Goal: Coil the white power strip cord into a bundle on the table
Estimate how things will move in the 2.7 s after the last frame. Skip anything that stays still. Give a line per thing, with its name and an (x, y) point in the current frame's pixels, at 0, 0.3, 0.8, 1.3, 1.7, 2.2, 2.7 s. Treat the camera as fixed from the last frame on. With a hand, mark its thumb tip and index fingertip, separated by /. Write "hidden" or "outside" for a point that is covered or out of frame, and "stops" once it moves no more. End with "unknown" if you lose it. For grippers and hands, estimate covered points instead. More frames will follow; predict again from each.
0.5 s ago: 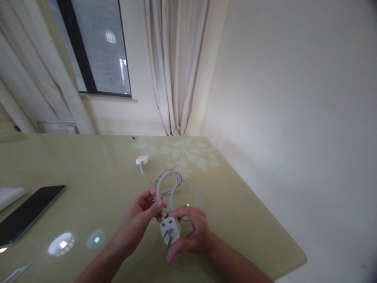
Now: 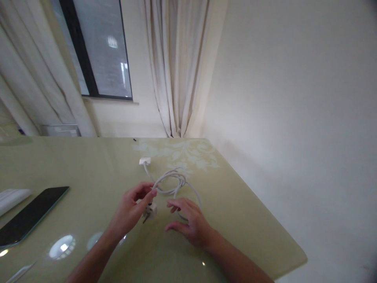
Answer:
small white power strip with grey-white cord and plug: (166, 189) (169, 185) (163, 192) (156, 188) (159, 187) (162, 188) (157, 192)
left hand: (157, 191)/(156, 188) (146, 187)/(147, 186) (137, 187)/(143, 188) (140, 180)/(135, 180) (139, 182)/(141, 178) (138, 194)/(149, 174) (137, 197)/(145, 173)
right hand: (165, 236)/(167, 203) (190, 181)/(187, 175) (163, 186)/(166, 184) (154, 189)/(151, 188) (153, 189)/(163, 169) (168, 159)/(168, 157) (157, 180)/(151, 168)

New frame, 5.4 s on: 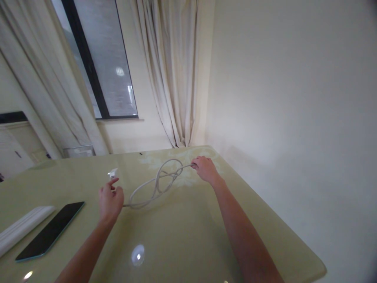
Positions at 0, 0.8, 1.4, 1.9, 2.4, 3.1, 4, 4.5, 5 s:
small white power strip with grey-white cord and plug: (159, 182) (162, 186) (151, 197) (150, 198) (151, 201) (154, 197) (123, 183) stops
left hand: (120, 186)/(118, 179) (155, 183)/(152, 181) (144, 195)/(144, 187) (146, 195)/(147, 183) (134, 201)/(138, 189) (159, 209)/(162, 193) (128, 188)/(127, 175) (169, 213)/(181, 199) (168, 218)/(182, 207)
right hand: (193, 166)/(192, 167) (164, 181)/(162, 182) (152, 212)/(156, 205) (153, 210)/(150, 196) (172, 207)/(166, 194) (181, 200)/(179, 193) (177, 208)/(174, 199) (175, 220)/(169, 211) (168, 228)/(163, 218)

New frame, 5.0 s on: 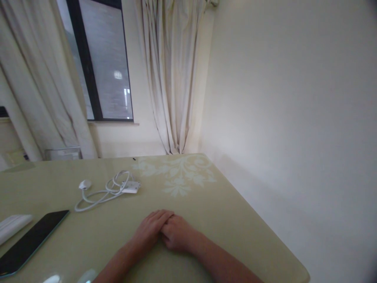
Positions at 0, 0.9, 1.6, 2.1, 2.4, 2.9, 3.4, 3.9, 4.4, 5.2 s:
small white power strip with grey-white cord and plug: (113, 190) (113, 190) (113, 190) (113, 189) (115, 189) (156, 193) (157, 193) (156, 192) (147, 192) (153, 206)
left hand: (160, 228)/(175, 216) (158, 228)/(173, 212) (157, 231)/(172, 215) (134, 187)/(128, 180) (126, 186)/(128, 188) (159, 202)/(165, 198) (157, 197)/(166, 185) (155, 195)/(166, 188) (136, 169)/(136, 168) (136, 185)/(139, 187)
right hand: (159, 239)/(154, 228) (159, 239)/(155, 229) (157, 240)/(152, 228) (164, 226)/(162, 203) (166, 223)/(166, 199) (162, 210)/(167, 196) (162, 199)/(164, 186) (163, 180)/(161, 185) (168, 184)/(168, 187) (166, 209)/(176, 205)

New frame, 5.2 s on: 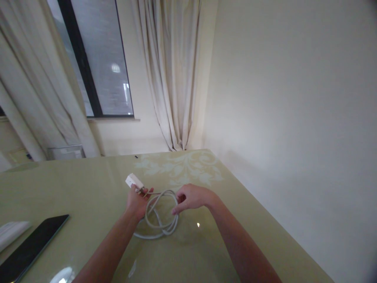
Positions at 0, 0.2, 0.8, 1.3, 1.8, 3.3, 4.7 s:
small white power strip with grey-white cord and plug: (158, 209) (159, 209) (161, 206) (161, 206) (163, 195) (169, 186) (165, 173)
left hand: (138, 185)/(142, 188) (138, 186)/(142, 188) (135, 184)/(142, 185) (149, 183)/(157, 182) (159, 177)/(160, 176) (153, 175)/(150, 171) (163, 174)/(164, 176)
right hand: (172, 212)/(182, 207) (176, 191)/(177, 193) (173, 192)/(175, 189) (175, 190)/(176, 192) (175, 174)/(172, 177) (218, 149)/(213, 156) (166, 175)/(169, 172)

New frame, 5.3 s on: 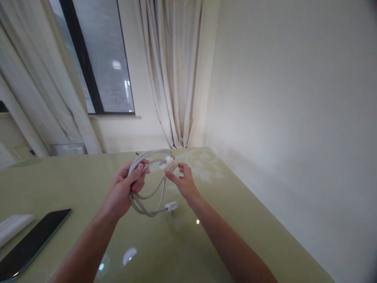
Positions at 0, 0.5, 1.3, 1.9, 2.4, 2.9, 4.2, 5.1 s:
small white power strip with grey-white cord and plug: (154, 179) (154, 180) (165, 193) (179, 188) (179, 194) (174, 189) (153, 179) (153, 177)
left hand: (146, 165)/(148, 163) (143, 162)/(145, 160) (158, 174)/(152, 165) (136, 173)/(130, 172) (138, 178)/(133, 174) (171, 189)/(172, 193) (151, 149)/(155, 144) (156, 130)/(149, 125)
right hand: (166, 173)/(176, 166) (168, 171)/(169, 174) (164, 172)/(164, 173) (190, 164)/(186, 168) (197, 155)/(192, 155) (213, 146)/(206, 141) (161, 188)/(153, 193) (154, 174)/(152, 176)

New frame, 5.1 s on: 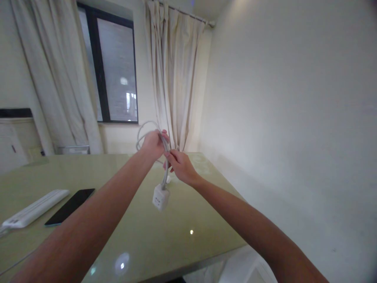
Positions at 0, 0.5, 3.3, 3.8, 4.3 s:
small white power strip with grey-white cord and plug: (161, 157) (157, 157) (181, 198) (185, 192) (185, 179)
left hand: (164, 132)/(161, 128) (163, 142)/(162, 141) (134, 160)/(132, 160) (126, 157)/(134, 161) (125, 176)/(132, 172)
right hand: (164, 153)/(161, 158) (156, 112)/(157, 125) (227, 217)/(236, 211) (229, 198)/(236, 194) (246, 176)/(252, 175)

